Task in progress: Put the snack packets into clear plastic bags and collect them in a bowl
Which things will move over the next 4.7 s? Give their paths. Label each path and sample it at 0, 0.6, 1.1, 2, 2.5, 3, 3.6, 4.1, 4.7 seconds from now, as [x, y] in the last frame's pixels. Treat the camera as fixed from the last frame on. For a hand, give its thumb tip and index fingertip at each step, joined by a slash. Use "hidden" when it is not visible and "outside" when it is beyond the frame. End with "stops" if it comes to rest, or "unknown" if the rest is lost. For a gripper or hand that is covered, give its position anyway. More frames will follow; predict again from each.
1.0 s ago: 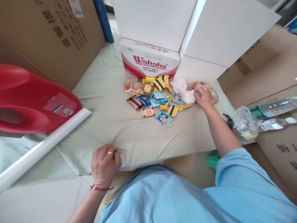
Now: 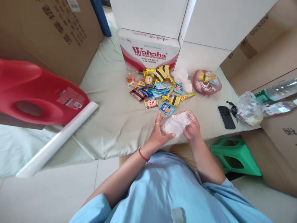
clear plastic bag: [175, 124] [165, 128] [149, 129] [158, 128] [159, 126] [163, 125] [160, 124] [156, 119] [149, 122]
clear plastic bag: hidden hidden [184, 111] [185, 88] stops
left hand: [174, 132]/[163, 115] [161, 123]/[160, 127] [146, 122]/[145, 128] [160, 134]/[156, 128] [157, 128]/[157, 132] [141, 127]/[143, 128] [153, 122]/[153, 124] [142, 113]/[139, 118] [125, 120]/[123, 124]
right hand: [182, 116]/[185, 115] [165, 129]/[166, 125] [187, 109]/[187, 108] [161, 127]/[163, 130] [160, 127]/[161, 128] [166, 125]/[168, 128] [162, 122]/[162, 126] [165, 121]/[165, 123] [166, 121]/[169, 124]

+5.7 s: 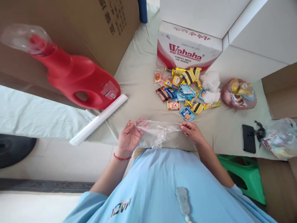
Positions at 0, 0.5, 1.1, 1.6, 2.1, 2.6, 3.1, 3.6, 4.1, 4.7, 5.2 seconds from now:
clear plastic bag: [159, 131] [167, 131] [168, 119] [161, 128] [164, 127] [166, 127] [166, 126] [163, 124] [168, 128] stops
yellow snack packet: [176, 80] [176, 80] [176, 80] [176, 80] [176, 80] [176, 80] [176, 80] [176, 80] [176, 80] [193, 78] [210, 76]
left hand: [136, 123]/[134, 126] [153, 123]/[152, 122] [140, 123]/[146, 124] [149, 120]/[148, 122] [141, 113]/[144, 117] [145, 118]/[148, 114] [151, 105]/[150, 110] [142, 106]/[143, 106] [150, 125]/[149, 114] stops
right hand: [181, 126]/[180, 126] [194, 115]/[192, 117] [196, 130]/[191, 130] [171, 123]/[172, 116] [188, 115]/[186, 118] [185, 118]/[183, 120] [187, 119]/[185, 119] [186, 116]/[184, 118] [198, 113]/[196, 117] [178, 78]/[174, 78] [205, 85]/[210, 78]

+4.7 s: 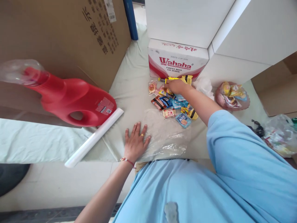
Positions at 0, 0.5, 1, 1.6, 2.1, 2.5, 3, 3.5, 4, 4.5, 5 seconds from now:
clear plastic bag: [167, 135] [167, 135] [167, 135] [167, 135] [167, 135] [165, 140] [164, 131] [161, 130] [158, 131] [160, 136] [167, 133]
yellow snack packet: [186, 86] [201, 83] [173, 137] [173, 130] [164, 134] [165, 135] [165, 135] [169, 135] [162, 132] [161, 135] [167, 133]
left hand: [149, 136]/[146, 125] [149, 136]/[146, 125] [147, 137]/[145, 127] [154, 139]/[155, 129] [149, 143]/[149, 131] [143, 157]/[147, 156] [146, 125]/[145, 125] [164, 138]/[169, 133] [161, 141]/[167, 139] [146, 128]/[143, 126] [165, 140]/[168, 134]
right hand: [172, 87]/[168, 86] [198, 91]/[202, 84] [177, 142]/[168, 133] [174, 135]/[171, 123] [174, 148]/[169, 140] [183, 156]/[180, 156] [186, 129]/[184, 126] [168, 119]/[168, 112] [169, 137]/[163, 135] [166, 142]/[159, 141] [174, 142]/[167, 141]

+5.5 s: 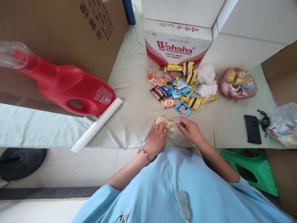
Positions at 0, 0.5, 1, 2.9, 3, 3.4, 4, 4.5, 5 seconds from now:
clear plastic bag: [166, 124] [157, 120] [166, 125] [240, 82] stops
clear plastic bag: [208, 90] [208, 90] [208, 90] [208, 90] [208, 90] [215, 80] [180, 118] [168, 122] [166, 122]
folded clear plastic bag: hidden hidden hidden hidden hidden [215, 80] [180, 118] [182, 112] [194, 82]
yellow snack packet: [166, 125] [157, 120] [166, 125] [240, 82] stops
left hand: [163, 132]/[166, 125] [149, 138]/[155, 137] [164, 125]/[163, 121] [147, 137]/[149, 134] [147, 137]/[149, 134] [146, 133]/[146, 132] [179, 122]/[175, 125] [165, 122]/[163, 126] unknown
right hand: [177, 125]/[176, 125] [156, 129]/[156, 121] [168, 120]/[166, 121] [218, 70]/[217, 73] [214, 73]/[215, 76] [225, 74]/[225, 79] [183, 113]/[182, 115] [187, 114]/[187, 115] [173, 125]/[173, 114]

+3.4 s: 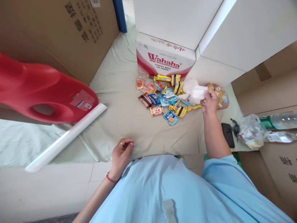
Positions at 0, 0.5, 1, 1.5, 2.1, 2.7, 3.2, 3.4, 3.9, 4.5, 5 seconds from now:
clear plastic bag: [199, 94] [168, 127] [157, 131] [155, 131] [160, 130] [163, 130] [167, 128] [161, 137] [154, 126] [149, 133] [163, 131]
folded clear plastic bag: [199, 94] [168, 127] [170, 121] [180, 93] stops
left hand: [132, 143]/[133, 142] [167, 131]/[164, 134] [153, 131]/[151, 135] unknown
right hand: [206, 89]/[206, 93] [171, 122]/[170, 123] [175, 123]/[175, 124] [161, 135]/[162, 123] [173, 126]/[173, 126] [174, 124]/[174, 125] [172, 135]/[172, 124] [173, 135]/[173, 130] [175, 131]/[171, 135] [169, 134]/[170, 135] [175, 138]/[176, 140]

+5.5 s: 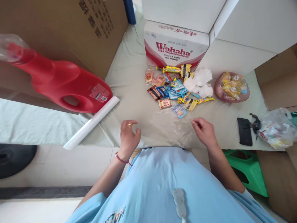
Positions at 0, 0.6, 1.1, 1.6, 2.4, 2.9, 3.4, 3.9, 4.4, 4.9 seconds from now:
clear plastic bag: [173, 126] [160, 125] [156, 129] stops
pink snack packets: [154, 78] [154, 78] [154, 78] [154, 78] [154, 78] [150, 76] [152, 77] [161, 121] stops
left hand: [140, 128]/[139, 123] [151, 116]/[150, 121] [144, 127]/[143, 128] [150, 117]/[151, 108] stops
right hand: [191, 123]/[190, 122] [171, 128]/[170, 117] [165, 124]/[163, 114] [174, 134]/[170, 126] [162, 82]/[162, 78] [145, 71]/[152, 72] [149, 83]/[152, 80] [160, 128]/[158, 115] [166, 119]/[165, 113] [165, 125]/[162, 116]

